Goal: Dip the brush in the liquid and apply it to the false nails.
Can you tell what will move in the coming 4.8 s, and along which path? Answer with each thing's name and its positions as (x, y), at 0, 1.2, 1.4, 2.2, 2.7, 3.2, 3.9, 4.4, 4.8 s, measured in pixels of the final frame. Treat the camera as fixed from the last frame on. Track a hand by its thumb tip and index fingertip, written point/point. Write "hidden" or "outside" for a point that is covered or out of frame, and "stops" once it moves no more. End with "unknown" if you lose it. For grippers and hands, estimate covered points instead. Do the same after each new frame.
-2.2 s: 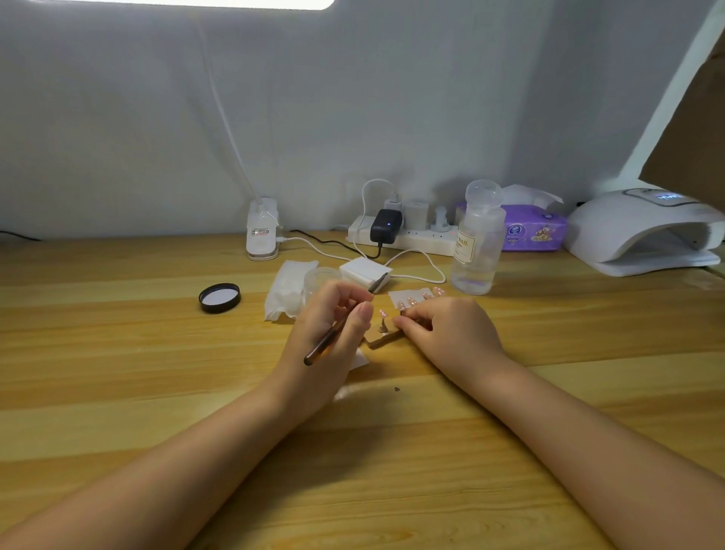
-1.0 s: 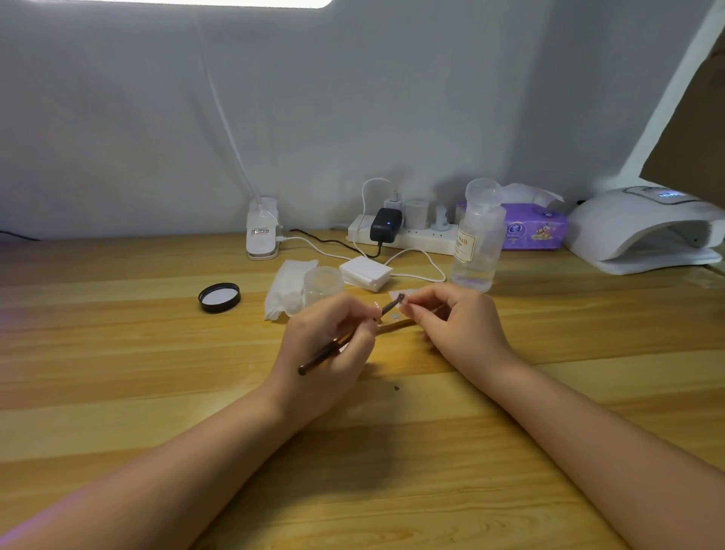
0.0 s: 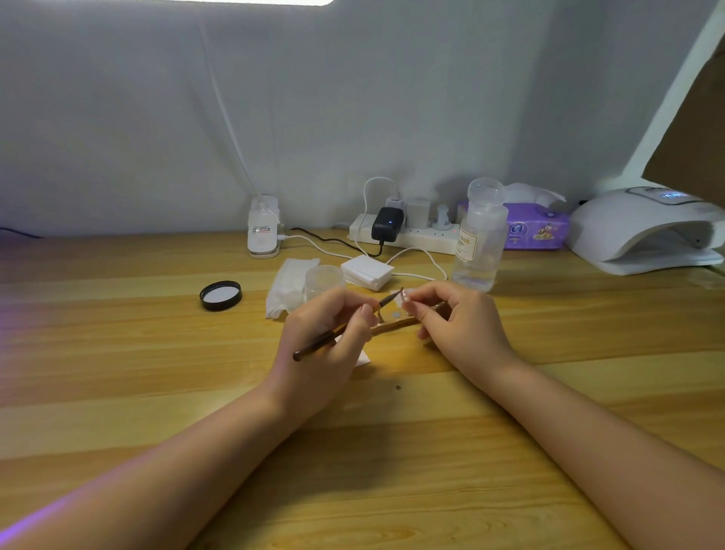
left hand: (371, 305)/(386, 301) (363, 308)/(378, 311) (363, 300)/(377, 301) (358, 302)/(375, 304) (373, 313)/(388, 309) (373, 311)/(389, 307) (373, 320)/(387, 314) (372, 310)/(384, 306) (368, 316)/(382, 316)

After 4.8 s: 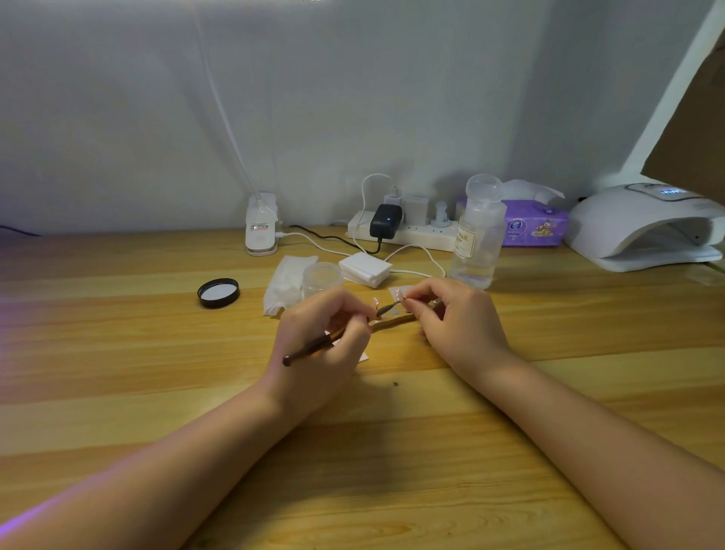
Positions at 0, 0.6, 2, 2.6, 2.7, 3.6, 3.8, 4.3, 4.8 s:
thin brown nail brush: (342, 332) (333, 319) (335, 324) (335, 312) (337, 306) (346, 332) (353, 328) (352, 328) (345, 326)
left hand: (365, 313)/(379, 312) (357, 301)/(371, 304) (360, 305)/(374, 306) (362, 291)/(373, 288) (365, 291)/(370, 274) (371, 317)/(382, 315) (376, 313)/(388, 305) (372, 313)/(385, 306) (369, 307)/(384, 303)

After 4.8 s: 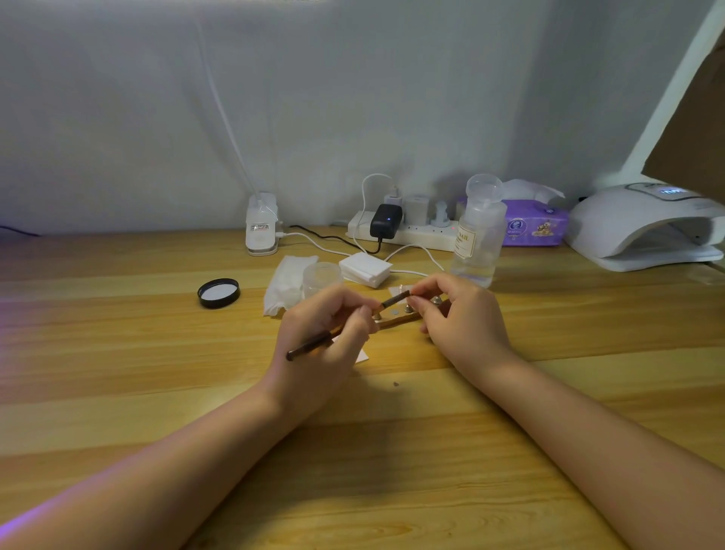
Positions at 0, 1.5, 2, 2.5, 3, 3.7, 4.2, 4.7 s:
thin brown nail brush: (346, 325) (332, 310) (336, 310) (339, 313) (351, 325) (341, 322) (344, 329) (340, 337)
false nail on small metal stand: (379, 309) (379, 309) (379, 309) (379, 309) (393, 313) (403, 304) (403, 297) (404, 297)
wooden nail stand base: (400, 319) (400, 319) (395, 320) (388, 329) (384, 338) (394, 319) stops
left hand: (369, 307)/(385, 303) (356, 291)/(368, 282) (358, 297)/(371, 285) (362, 301)/(372, 288) (377, 312)/(390, 299) (366, 303)/(378, 289) (372, 312)/(384, 303) (368, 319)/(382, 319)
right hand: (411, 298)/(405, 291) (410, 293)/(407, 289) (402, 301)/(399, 296) (393, 309)/(405, 315) (384, 315)/(386, 312) (401, 304)/(397, 299) (398, 298)/(399, 298) (399, 297)/(400, 298)

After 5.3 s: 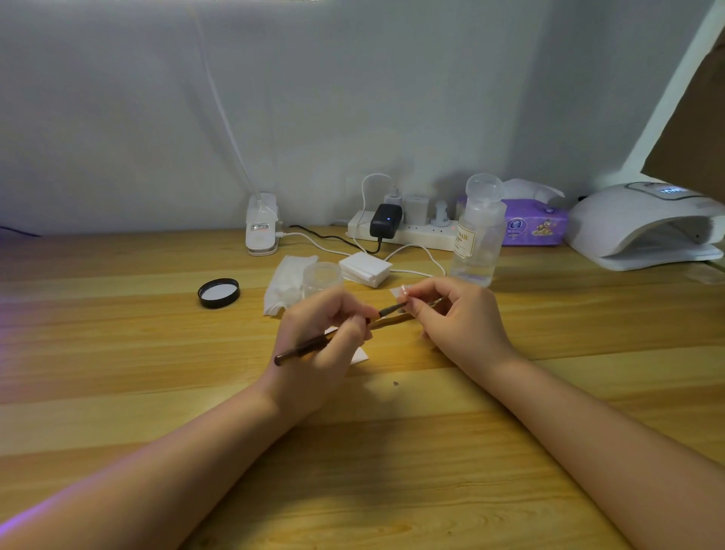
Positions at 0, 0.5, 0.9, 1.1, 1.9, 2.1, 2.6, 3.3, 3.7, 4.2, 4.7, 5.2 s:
thin brown nail brush: (339, 333) (335, 322) (341, 325) (337, 330) (337, 315) (341, 309) (344, 324) (355, 329) (354, 327) (351, 329) (279, 238) (296, 248)
left hand: (362, 315)/(379, 314) (356, 304)/(372, 303) (365, 306)/(381, 296) (362, 315)/(380, 310) (357, 294)/(373, 288) (361, 295)/(370, 276) (375, 303)/(388, 301) (376, 313)/(391, 298) (375, 313)/(390, 303) (373, 314)/(387, 307) (303, 239)/(313, 240) (313, 249)/(316, 253)

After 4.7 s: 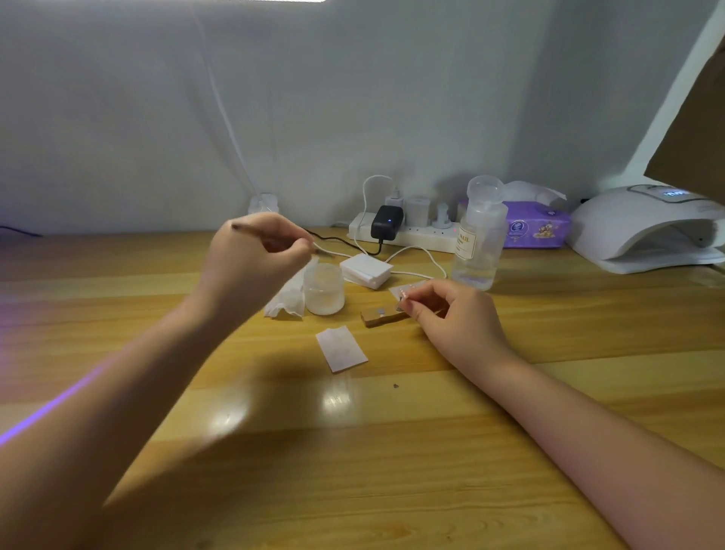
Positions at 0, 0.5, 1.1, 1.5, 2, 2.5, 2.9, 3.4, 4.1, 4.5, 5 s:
thin brown nail brush: (280, 239) (296, 250) (299, 251) (302, 257) (300, 255) (290, 238) (323, 268) (351, 321) stops
left hand: (304, 241)/(314, 242) (313, 250)/(317, 254) (308, 248)/(312, 252) (315, 252)/(318, 260) (311, 248)/(315, 254) (302, 235)/(306, 240) (351, 259)/(354, 258) (377, 305)/(383, 306) (372, 308)/(377, 312) (371, 305)/(376, 308) (372, 309)/(384, 301)

